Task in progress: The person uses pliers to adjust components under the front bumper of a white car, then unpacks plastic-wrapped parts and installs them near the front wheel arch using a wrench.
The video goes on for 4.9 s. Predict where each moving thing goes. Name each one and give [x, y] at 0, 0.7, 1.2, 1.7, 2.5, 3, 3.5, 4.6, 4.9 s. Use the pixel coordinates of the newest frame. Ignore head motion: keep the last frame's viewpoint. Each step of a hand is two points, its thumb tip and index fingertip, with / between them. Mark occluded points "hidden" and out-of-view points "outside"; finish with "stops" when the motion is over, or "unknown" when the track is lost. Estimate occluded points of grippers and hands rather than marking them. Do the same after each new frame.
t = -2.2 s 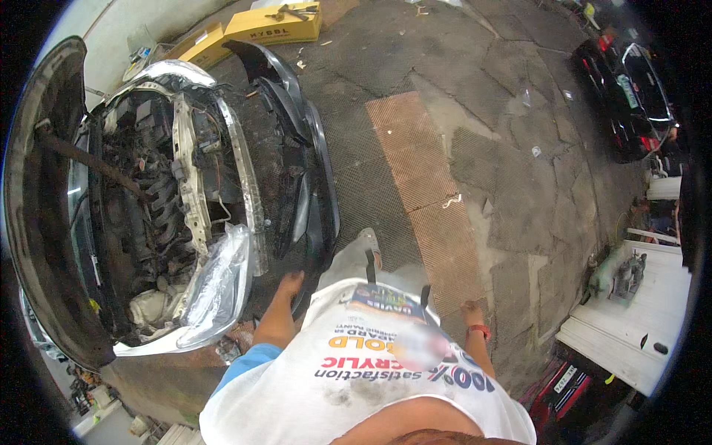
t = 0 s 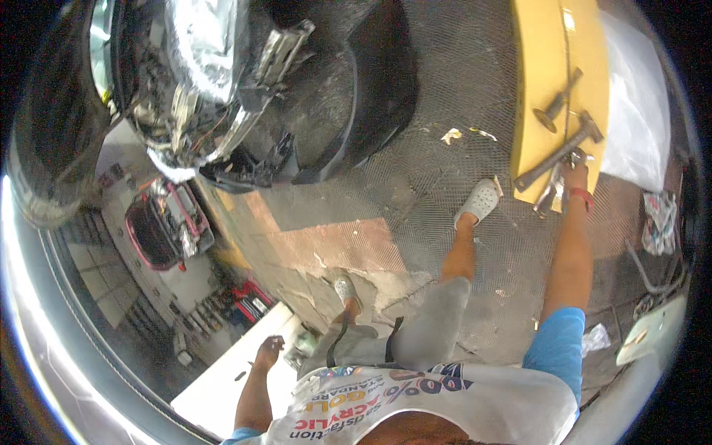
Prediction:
chrome ratchet wrench: [575, 159] [532, 328] [385, 333] [263, 234] [219, 202] [206, 191] [185, 193] [176, 141] [174, 141]
left hand: [279, 338]/[283, 338] [349, 339]/[351, 335] [346, 338]/[353, 337] [312, 321]/[320, 320] [228, 268]/[234, 269] [199, 218]/[202, 218] [174, 183]/[176, 180] [178, 139]/[178, 136] [174, 139]/[175, 135]
right hand: [568, 162]/[580, 148] [518, 289]/[542, 277] [357, 303]/[377, 300] [263, 239]/[269, 225] [246, 223]/[253, 222] [203, 195]/[209, 190] [183, 195]/[185, 190] [171, 146]/[173, 142] [171, 146]/[172, 143]

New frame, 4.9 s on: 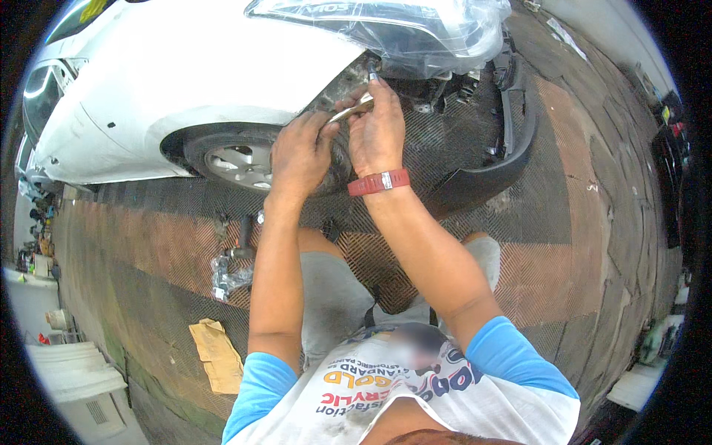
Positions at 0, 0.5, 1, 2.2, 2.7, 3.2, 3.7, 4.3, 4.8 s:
chrome ratchet wrench: [352, 108] [356, 101] [376, 88] [370, 90] [388, 83] [375, 79] [376, 88] [377, 100] [367, 100]
left hand: [335, 126]/[327, 118] [330, 115]/[321, 108] [353, 148]/[360, 141] [348, 87]/[349, 83] [298, 165]/[309, 165] [311, 128]/[318, 125] [337, 93]/[347, 90] [344, 117]/[358, 120] [306, 114]/[315, 112]
right hand: [376, 83]/[369, 80] [384, 78]/[371, 81] [356, 96]/[387, 82] [357, 93]/[356, 85] [368, 76]/[376, 86] [355, 77]/[362, 87] [379, 91]/[401, 75] [378, 82]/[359, 87] [349, 101]/[375, 96]

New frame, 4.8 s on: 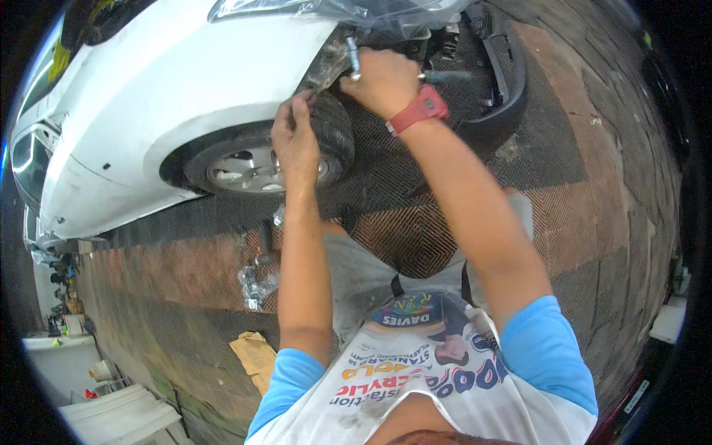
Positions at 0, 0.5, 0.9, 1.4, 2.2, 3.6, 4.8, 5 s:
chrome ratchet wrench: [357, 71] hidden hidden hidden [367, 53] [365, 50] [362, 59] [357, 62]
black plastic bumper bracket: hidden hidden hidden [345, 223] [224, 132] [284, 69] [291, 110] [305, 140]
left hand: [301, 96]/[309, 94] [271, 148]/[283, 140] [335, 253]/[323, 251] [347, 243]/[334, 231] [202, 172]/[183, 151] [270, 116]/[243, 97] [292, 158]/[236, 151] [310, 182]/[259, 176]
right hand: [340, 76]/[365, 67] [348, 42]/[364, 51] [354, 41]/[365, 24] [420, 26]/[400, 7] [344, 56]/[373, 43] [345, 45]/[357, 55] [346, 47]/[354, 57] [344, 64]/[368, 53]

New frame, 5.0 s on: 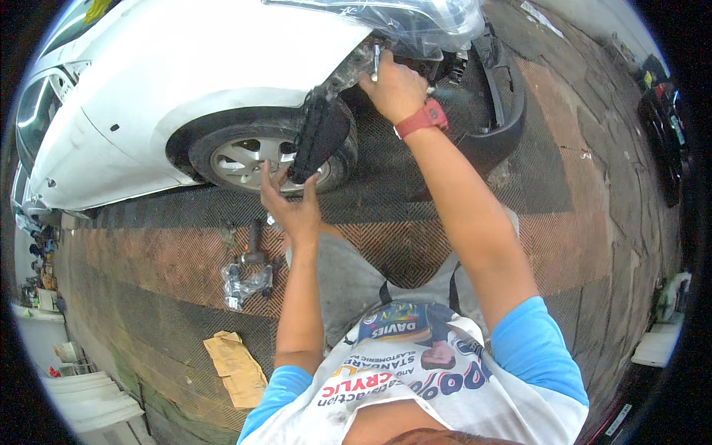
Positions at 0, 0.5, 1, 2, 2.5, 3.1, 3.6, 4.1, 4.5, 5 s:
black plastic bumper bracket: [318, 136] [312, 189] [381, 221] [392, 229] [389, 231] [388, 234] [387, 235] [386, 236] stops
left hand: [317, 176]/[269, 163] [315, 216]/[292, 203] [361, 228]/[353, 209] [358, 41]/[365, 57] [346, 42]/[358, 51] [352, 41]/[360, 52] [358, 41]/[367, 53] stops
right hand: [364, 71]/[387, 64] [356, 215]/[367, 219] [385, 222]/[383, 219] [390, 235]/[397, 227] [385, 239]/[390, 229] [386, 240]/[389, 228] [387, 242]/[390, 228] [385, 244]/[387, 229] [383, 244]/[386, 231] [381, 246]/[384, 234]

